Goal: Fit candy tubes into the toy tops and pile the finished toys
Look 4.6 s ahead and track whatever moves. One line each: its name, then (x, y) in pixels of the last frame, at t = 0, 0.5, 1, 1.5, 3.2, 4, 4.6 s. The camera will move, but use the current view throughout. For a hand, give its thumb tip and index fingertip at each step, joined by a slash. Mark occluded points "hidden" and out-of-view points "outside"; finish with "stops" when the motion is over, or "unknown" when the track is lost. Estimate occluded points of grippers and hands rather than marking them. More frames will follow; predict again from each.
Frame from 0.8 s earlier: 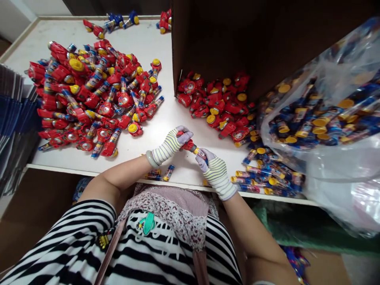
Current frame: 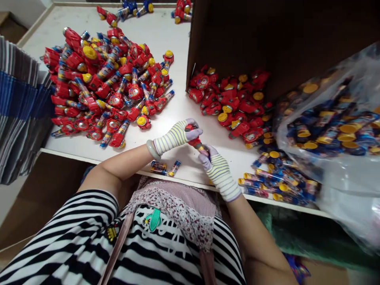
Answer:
red toy top: (193, 137) (133, 87) hidden hidden hidden hidden hidden
blue candy tube: (205, 154) (147, 84) hidden hidden hidden hidden hidden
red toy top: hidden hidden hidden (217, 113) (177, 125) hidden hidden
blue candy tube: (175, 168) (175, 168) (154, 147) (207, 152) (193, 141) hidden hidden
red toy top: hidden hidden hidden hidden hidden (219, 109) (201, 133)
blue candy tube: hidden hidden hidden hidden hidden (216, 153) (232, 153)
blue candy tube: (154, 153) (154, 153) (178, 158) (202, 163) hidden (203, 154) (203, 154)
blue candy tube: (159, 166) (159, 166) (184, 172) (209, 178) hidden (208, 169) (208, 169)
left hand: (203, 132)/(199, 133) (137, 83)/(136, 82) unknown
right hand: (200, 151)/(197, 155) (173, 156)/(176, 142) (155, 165)/(154, 151) (203, 158)/(201, 153) (202, 149)/(197, 146) (217, 156)/(217, 151) (223, 155)/(226, 150)

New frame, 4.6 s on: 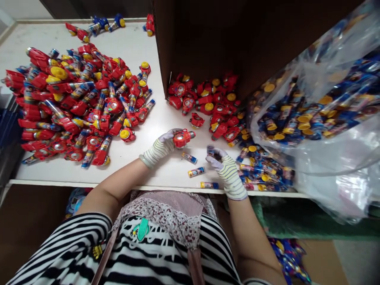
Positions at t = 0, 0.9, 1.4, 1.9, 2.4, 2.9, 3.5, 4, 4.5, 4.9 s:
red toy top: (183, 139) (180, 151) (172, 152) hidden hidden hidden hidden hidden hidden hidden
blue candy tube: (214, 154) (190, 166) (185, 169) hidden hidden hidden hidden hidden hidden hidden
red toy top: hidden hidden hidden hidden (204, 117) (181, 135) (180, 140) (178, 144) (176, 146) (162, 144)
blue candy tube: (189, 158) (189, 158) (189, 158) (204, 136) (203, 144) (193, 150) (195, 152) (192, 158) (189, 160) (180, 156)
left hand: (176, 133)/(182, 132) (186, 146)/(185, 147) (177, 144)/(180, 145) unknown
right hand: (206, 157)/(208, 152) (185, 163)/(183, 165) (180, 164)/(178, 171) (201, 145)/(203, 135) (201, 144)/(203, 140) (192, 154)/(191, 148) (190, 152)/(190, 147) (188, 160)/(188, 155) (183, 162)/(184, 160) (182, 164)/(181, 158)

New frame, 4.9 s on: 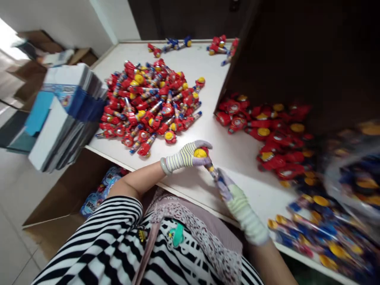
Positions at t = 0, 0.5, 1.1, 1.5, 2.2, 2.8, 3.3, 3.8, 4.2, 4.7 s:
red toy top: (202, 156) (133, 107) stops
red toy top: hidden hidden hidden hidden (206, 168) (209, 159) (215, 165) (204, 157) (122, 82) hidden
blue candy tube: hidden (226, 192) (233, 194) (234, 188) (233, 188) (220, 181) (218, 188) (212, 180) (138, 81) hidden
blue candy tube: hidden hidden hidden hidden hidden hidden hidden hidden (240, 214) (240, 206)
left hand: (206, 151)/(203, 140) (175, 100)/(168, 90) (248, 110)/(242, 100) (251, 149)/(247, 139) (209, 177)/(216, 162) (219, 165)/(217, 152) (225, 173)/(226, 157) (207, 154)/(208, 140) (136, 83)/(123, 71) (214, 180)/(218, 173)
right hand: (216, 183)/(214, 176) (228, 195)/(223, 188) (230, 194)/(226, 184) (231, 185)/(229, 176) (227, 188)/(227, 179) (216, 183)/(215, 172) (222, 180)/(209, 185) unknown

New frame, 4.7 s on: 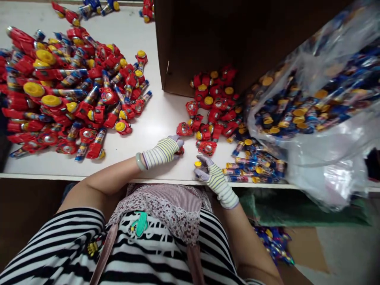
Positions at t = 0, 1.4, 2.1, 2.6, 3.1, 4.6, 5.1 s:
red toy top: (178, 149) (173, 144) outside hidden hidden hidden hidden
blue candy tube: (202, 166) (184, 163) (20, 41) hidden hidden hidden hidden
red toy top: (185, 129) (185, 129) (185, 129) (191, 126) (177, 143) (177, 145) (111, 100)
blue candy tube: hidden hidden hidden (230, 171) (224, 165) (189, 158) (132, 92)
left hand: (179, 153)/(181, 146) (180, 141)/(179, 137) (5, 33)/(10, 43) (187, 144)/(194, 126) (183, 141)/(182, 140) (183, 147)/(179, 144) (107, 91)/(107, 92)
right hand: (195, 167)/(195, 158) (181, 156)/(178, 167) (199, 165)/(194, 161) (232, 177)/(233, 165) (219, 166)/(219, 161) (184, 159)/(184, 160) (210, 172)/(194, 167)

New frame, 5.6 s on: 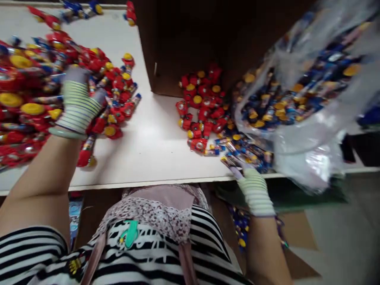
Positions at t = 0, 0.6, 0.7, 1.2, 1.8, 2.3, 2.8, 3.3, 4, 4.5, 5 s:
red toy top: (198, 145) (187, 144) (181, 143) (172, 142) (171, 147) (167, 143) (11, 32) hidden hidden hidden hidden
blue candy tube: (230, 164) (212, 164) (201, 163) (185, 156) (183, 164) (179, 162) hidden hidden hidden hidden hidden
red toy top: hidden hidden hidden (186, 121) (186, 121) (186, 121) (186, 121) (186, 121) (174, 140) stops
blue candy tube: hidden (212, 152) (212, 152) (212, 152) (212, 152) (212, 152) (212, 152) (212, 152) (189, 151) (186, 156) (184, 156)
left hand: (111, 94)/(109, 87) (191, 149)/(192, 140) (183, 140)/(185, 131) (176, 138)/(174, 128) (179, 146)/(177, 135) (176, 143)/(176, 134) (36, 32)/(13, 26) (171, 122)/(177, 112) (176, 135)/(175, 136) (185, 147)/(176, 144) (183, 147)/(176, 142)
right hand: (232, 167)/(232, 158) (207, 165)/(205, 158) (200, 161)/(198, 155) (182, 158)/(182, 150) (181, 157)/(174, 165) (173, 157)/(170, 161) (204, 159)/(202, 154) (218, 155)/(215, 149) (184, 151)/(184, 143) (181, 157)/(180, 158) (181, 157)/(181, 160)

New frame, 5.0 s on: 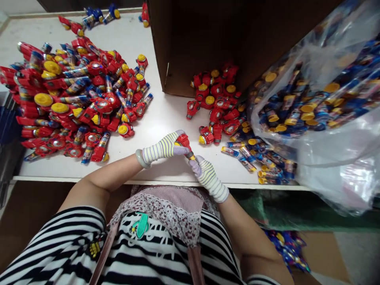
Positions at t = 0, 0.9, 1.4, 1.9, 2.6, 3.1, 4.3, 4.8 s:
red toy top: (183, 142) (179, 144) (79, 75) hidden hidden hidden hidden hidden
blue candy tube: (193, 159) (190, 162) (98, 64) hidden hidden hidden hidden hidden
red toy top: (206, 135) (206, 135) (206, 135) (195, 138) (182, 141) (183, 147) hidden hidden
blue candy tube: (230, 151) (230, 151) (231, 151) (232, 151) (200, 155) (199, 161) hidden hidden
red toy top: hidden hidden hidden hidden (216, 132) (216, 132) (216, 132) (204, 145)
blue candy tube: hidden hidden hidden hidden (236, 145) (236, 145) (236, 145) (226, 150)
left hand: (192, 150)/(185, 144) (188, 150)/(181, 145) (92, 76)/(81, 73) unknown

